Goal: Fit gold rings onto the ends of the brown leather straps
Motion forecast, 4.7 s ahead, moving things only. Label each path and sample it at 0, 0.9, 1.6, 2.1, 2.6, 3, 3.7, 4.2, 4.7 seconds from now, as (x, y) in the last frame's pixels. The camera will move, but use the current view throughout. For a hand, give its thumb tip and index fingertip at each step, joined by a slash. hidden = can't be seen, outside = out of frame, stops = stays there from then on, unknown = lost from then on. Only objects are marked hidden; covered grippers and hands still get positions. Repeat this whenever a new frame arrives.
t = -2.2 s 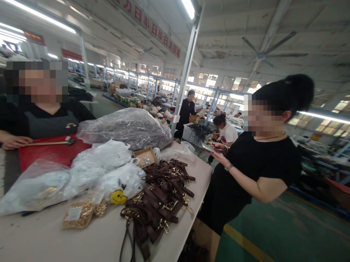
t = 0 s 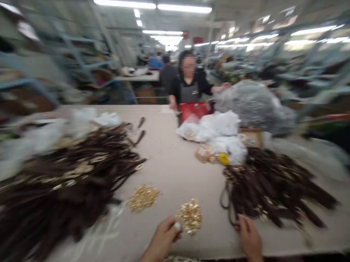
brown leather strap with gold clasp: hidden (126, 169) (134, 163) (134, 181) (133, 212) (147, 204) (149, 214) (142, 229) (143, 218)
left hand: (182, 225)/(183, 230) (133, 171)/(137, 169) (138, 163)/(142, 159) unknown
right hand: (225, 226)/(221, 221) (174, 212)/(177, 210) (155, 198)/(156, 197) (152, 198)/(151, 203) (153, 196)/(156, 199) (149, 206)/(150, 205) (149, 219)/(151, 218) (143, 233)/(146, 228) (181, 200)/(183, 197)

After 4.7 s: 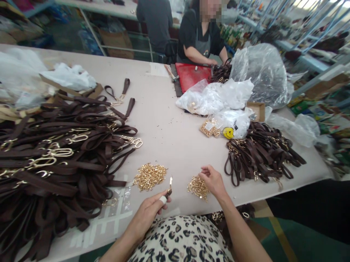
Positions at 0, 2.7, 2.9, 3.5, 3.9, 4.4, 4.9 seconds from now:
brown leather strap with gold clasp: (167, 194) hidden (180, 183) (173, 188) (178, 187) (187, 185) (198, 183)
right hand: (199, 174)/(200, 170) (200, 171)/(202, 170) (193, 178)/(195, 176) (182, 189)/(181, 188) (182, 188)/(186, 181) unknown

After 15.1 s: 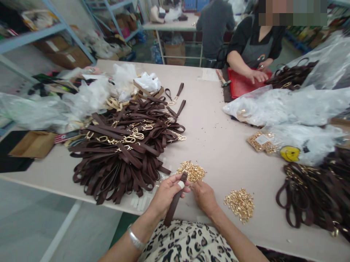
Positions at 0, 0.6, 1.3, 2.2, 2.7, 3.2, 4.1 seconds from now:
brown leather strap with gold clasp: (175, 199) (191, 202) hidden (220, 222) (220, 211) (221, 200) (194, 204)
left hand: (187, 182)/(188, 178) (203, 188)/(208, 182) (228, 124)/(225, 123) (237, 209)/(242, 202) unknown
right hand: (193, 187)/(191, 188) (218, 187)/(215, 188) unknown

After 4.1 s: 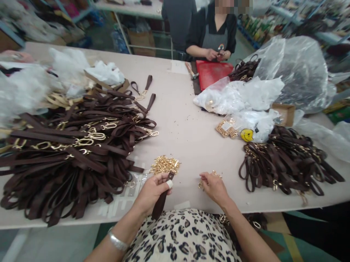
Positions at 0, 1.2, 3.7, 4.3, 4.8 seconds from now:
brown leather strap with gold clasp: (162, 196) (173, 191) hidden hidden hidden
brown leather strap with gold clasp: hidden hidden hidden (47, 151) (123, 197)
left hand: (175, 183)/(174, 178) (180, 189)/(182, 182) (75, 146)/(83, 143) (61, 132)/(64, 128) (132, 174)/(135, 160)
right hand: (204, 181)/(200, 176) (192, 183)/(193, 179) (203, 181)/(204, 178) (172, 186)/(166, 181) (170, 181)/(168, 181)

